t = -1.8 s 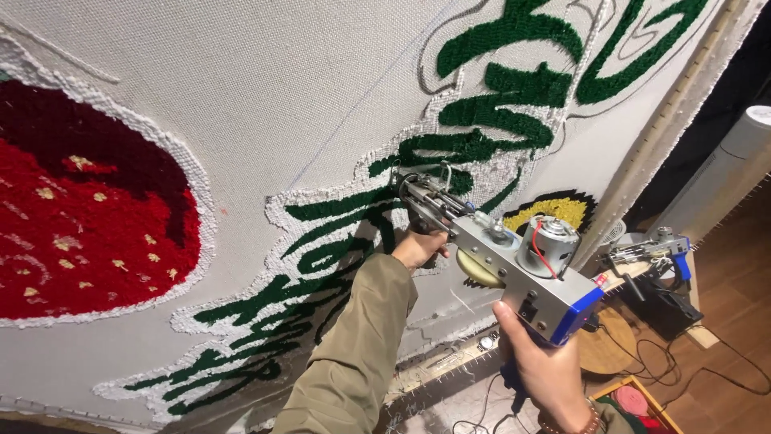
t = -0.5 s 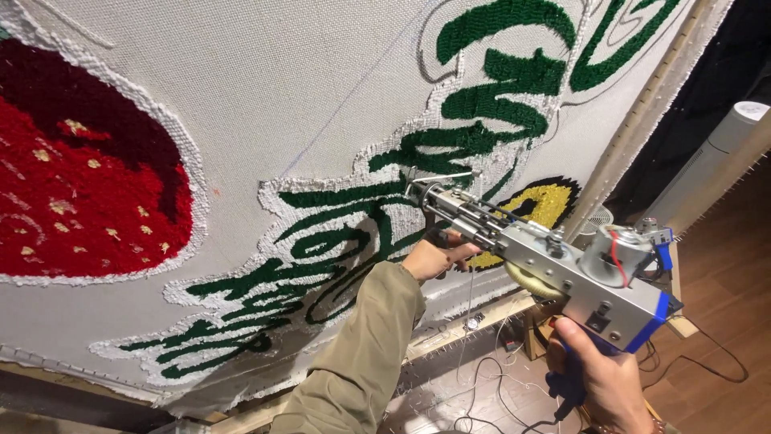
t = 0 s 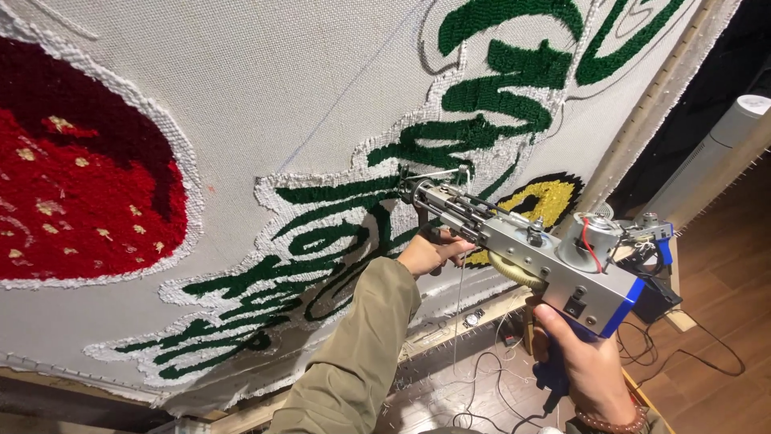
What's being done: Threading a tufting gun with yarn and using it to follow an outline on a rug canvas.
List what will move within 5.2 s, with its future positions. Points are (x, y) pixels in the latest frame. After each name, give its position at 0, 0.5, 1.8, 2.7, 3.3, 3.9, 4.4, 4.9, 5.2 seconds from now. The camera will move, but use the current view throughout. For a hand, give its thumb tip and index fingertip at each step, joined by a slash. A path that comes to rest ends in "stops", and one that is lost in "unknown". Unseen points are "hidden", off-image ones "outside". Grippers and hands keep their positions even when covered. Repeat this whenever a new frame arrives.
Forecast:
silver and blue tufting gun: (530, 253) (509, 240) (497, 239) (498, 236) (568, 245) (552, 253) (538, 244) (527, 238) (517, 233)
left hand: (473, 245)/(466, 253) (452, 229)/(455, 246) (438, 220)/(438, 230) (448, 216)/(445, 226) (485, 222)/(478, 218) (477, 236)/(453, 219) (467, 229)/(453, 229) (465, 226)/(462, 231) (463, 224)/(462, 228)
right hand: (539, 307)/(546, 309) (511, 294)/(520, 282) (493, 281)/(549, 294) (503, 284)/(517, 272) (591, 299)/(583, 297) (566, 304)/(568, 323) (551, 296)/(552, 307) (535, 289)/(546, 285) (521, 284)/(533, 271)

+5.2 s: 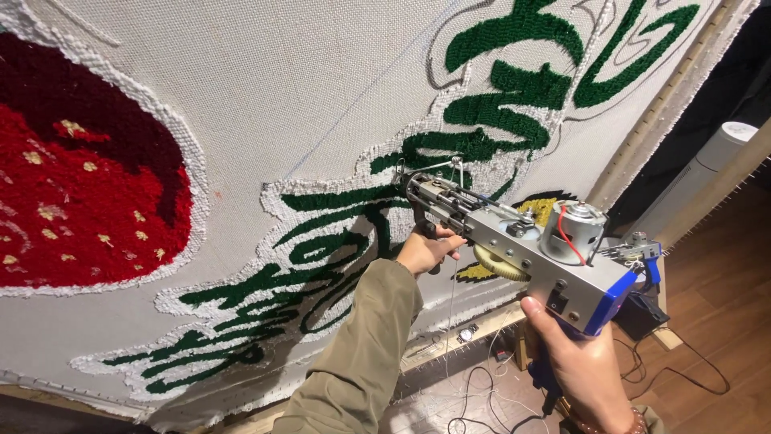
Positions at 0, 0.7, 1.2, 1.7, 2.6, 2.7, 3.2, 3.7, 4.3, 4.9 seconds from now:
silver and blue tufting gun: (520, 250) (507, 251) (507, 252) (506, 248) (560, 278) (554, 276) (539, 268) (517, 254) (507, 248) (548, 275)
left hand: (465, 239)/(463, 243) (455, 237)/(445, 247) (462, 239)/(446, 246) (463, 226)/(460, 225) (483, 252)/(472, 262) (484, 255)/(478, 262) (474, 253)/(472, 257) (468, 243)/(456, 260) (463, 229)/(466, 222) (476, 250)/(464, 257)
right hand: (528, 300)/(538, 288) (507, 297)/(512, 300) (505, 300)/(510, 311) (502, 298)/(508, 313) (574, 333)/(575, 339) (569, 332)/(568, 340) (547, 318)/(540, 325) (523, 306)/(527, 301) (507, 292)/(512, 322) (556, 327)/(554, 346)

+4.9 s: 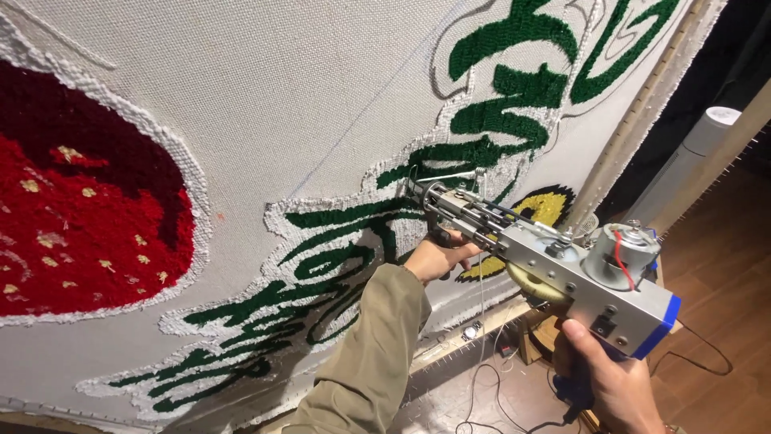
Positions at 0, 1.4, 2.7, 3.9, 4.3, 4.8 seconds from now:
silver and blue tufting gun: (554, 269) (523, 253) (566, 272) (521, 250) (507, 242) (528, 253)
left hand: (480, 248)/(468, 255) (468, 240)/(461, 254) (487, 249)/(474, 254) (472, 241)/(456, 249) (460, 230)/(461, 229) (470, 237)/(446, 231)
right hand: (567, 320)/(566, 339) (532, 299)/(538, 309) (582, 323)/(579, 337) (532, 303)/(537, 305) (513, 290)/(522, 311) (537, 297)/(541, 329)

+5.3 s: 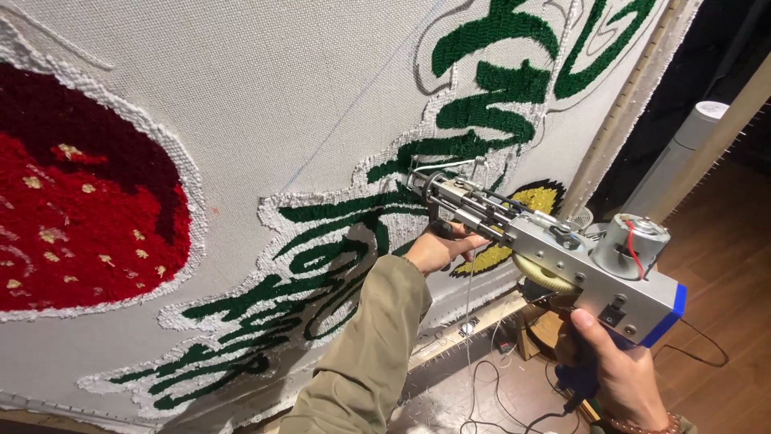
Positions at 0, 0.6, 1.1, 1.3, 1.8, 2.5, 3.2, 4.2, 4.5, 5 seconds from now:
silver and blue tufting gun: (558, 263) (541, 262) (530, 253) (506, 244) (500, 236) (540, 256) (538, 262) (496, 235) (502, 234) (507, 238)
left hand: (487, 238)/(465, 247) (479, 250)/(477, 253) (476, 244)/(473, 250) (462, 234)/(456, 241) (459, 223)/(457, 223) (470, 238)/(456, 241) (470, 249)/(474, 253) (453, 228)/(442, 244) (453, 222)/(456, 217) (460, 228)/(451, 240)
right hand: (574, 310)/(578, 314) (557, 309)/(556, 324) (543, 300)/(544, 316) (514, 291)/(519, 304) (506, 280)/(510, 291) (554, 305)/(551, 312) (551, 305)/(551, 325) (498, 274)/(510, 304) (506, 274)/(512, 269) (511, 275)/(511, 308)

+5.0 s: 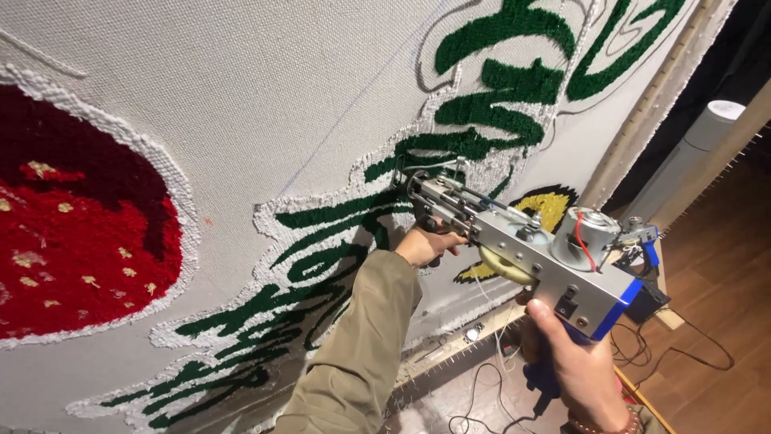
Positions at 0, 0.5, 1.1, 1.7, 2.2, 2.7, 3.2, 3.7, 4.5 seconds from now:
silver and blue tufting gun: (524, 254) (582, 280) (561, 280) (541, 267) (519, 262) (522, 260) (540, 271) (590, 286) (559, 280)
left hand: (471, 239)/(461, 252) (497, 250)/(492, 263) (489, 266)/(472, 275) (484, 256)/(467, 271) (469, 247)/(458, 265) (468, 239)/(465, 228) (478, 249)/(456, 243) (506, 263)/(496, 271) (491, 265)/(488, 270)
right hand: (533, 299)/(533, 336) (601, 335)/(605, 337) (581, 330)/(583, 355) (555, 317)/(559, 330) (531, 313)/(530, 316) (536, 309)/(540, 298) (559, 320)/(565, 299) (612, 343)/(610, 342) (576, 328)/(578, 347)

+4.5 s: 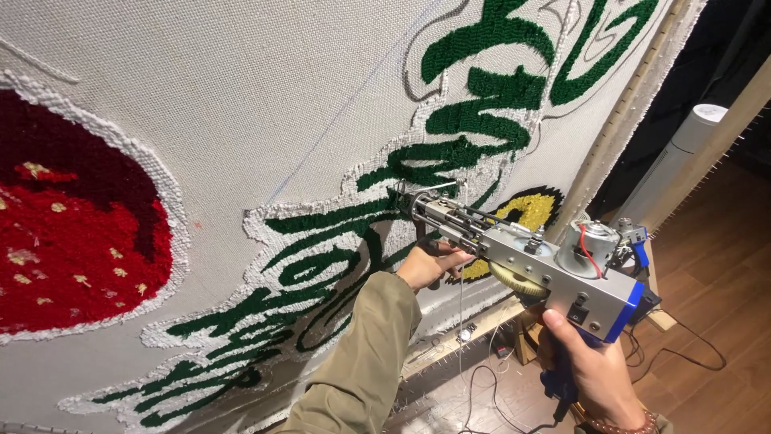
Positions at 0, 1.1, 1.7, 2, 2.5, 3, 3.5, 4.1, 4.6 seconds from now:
silver and blue tufting gun: (534, 268) (505, 249) (540, 264) (572, 279) (546, 278) (537, 271) (513, 261) (503, 250) (511, 251)
left hand: (471, 256)/(469, 261) (455, 227)/(459, 226) (467, 248)/(450, 244) (491, 253)/(476, 267) (479, 266)/(474, 269) (474, 259)/(469, 268) (466, 251)/(453, 261) (455, 231)/(455, 232) (457, 237)/(448, 248)
right hand: (547, 311)/(550, 329) (514, 289)/(518, 277) (557, 312)/(555, 325) (592, 329)/(597, 334) (563, 323)/(565, 339) (550, 312)/(549, 331) (522, 295)/(531, 333) (510, 291)/(517, 314) (524, 294)/(529, 283)

